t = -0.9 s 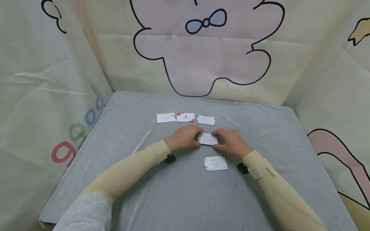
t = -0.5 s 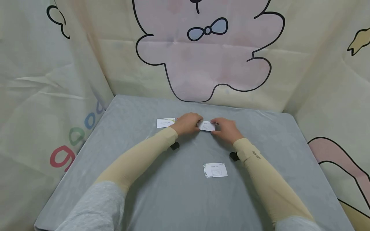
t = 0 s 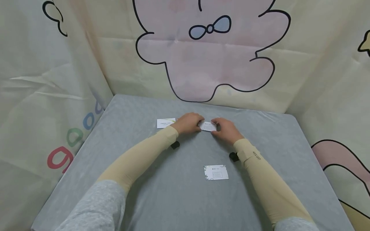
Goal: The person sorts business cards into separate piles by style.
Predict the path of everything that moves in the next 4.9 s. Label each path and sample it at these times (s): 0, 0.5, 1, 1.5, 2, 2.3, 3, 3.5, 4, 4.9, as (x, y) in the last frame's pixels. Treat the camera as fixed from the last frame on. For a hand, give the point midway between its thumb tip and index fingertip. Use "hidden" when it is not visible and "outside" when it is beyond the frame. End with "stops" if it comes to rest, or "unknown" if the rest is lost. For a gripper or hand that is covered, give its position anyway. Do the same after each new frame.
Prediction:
white business card with leaf border: (216, 172) (216, 172) (216, 172) (216, 171) (216, 170) (216, 169) (215, 169) (215, 169) (215, 169) (213, 157)
left hand: (205, 125) (206, 126) (211, 141) (212, 171) (211, 172) (210, 172) (209, 170) (210, 169) (211, 168) (208, 155)
right hand: (215, 127) (215, 127) (221, 140) (221, 170) (221, 171) (221, 171) (220, 171) (221, 171) (222, 171) (220, 159)

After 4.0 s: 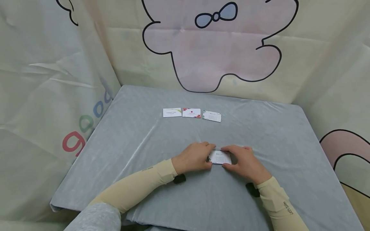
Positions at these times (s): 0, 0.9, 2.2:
white business card with leaf border: (220, 157) (217, 146) (212, 117)
left hand: (215, 156) (213, 144) (209, 114)
right hand: (226, 159) (224, 147) (218, 117)

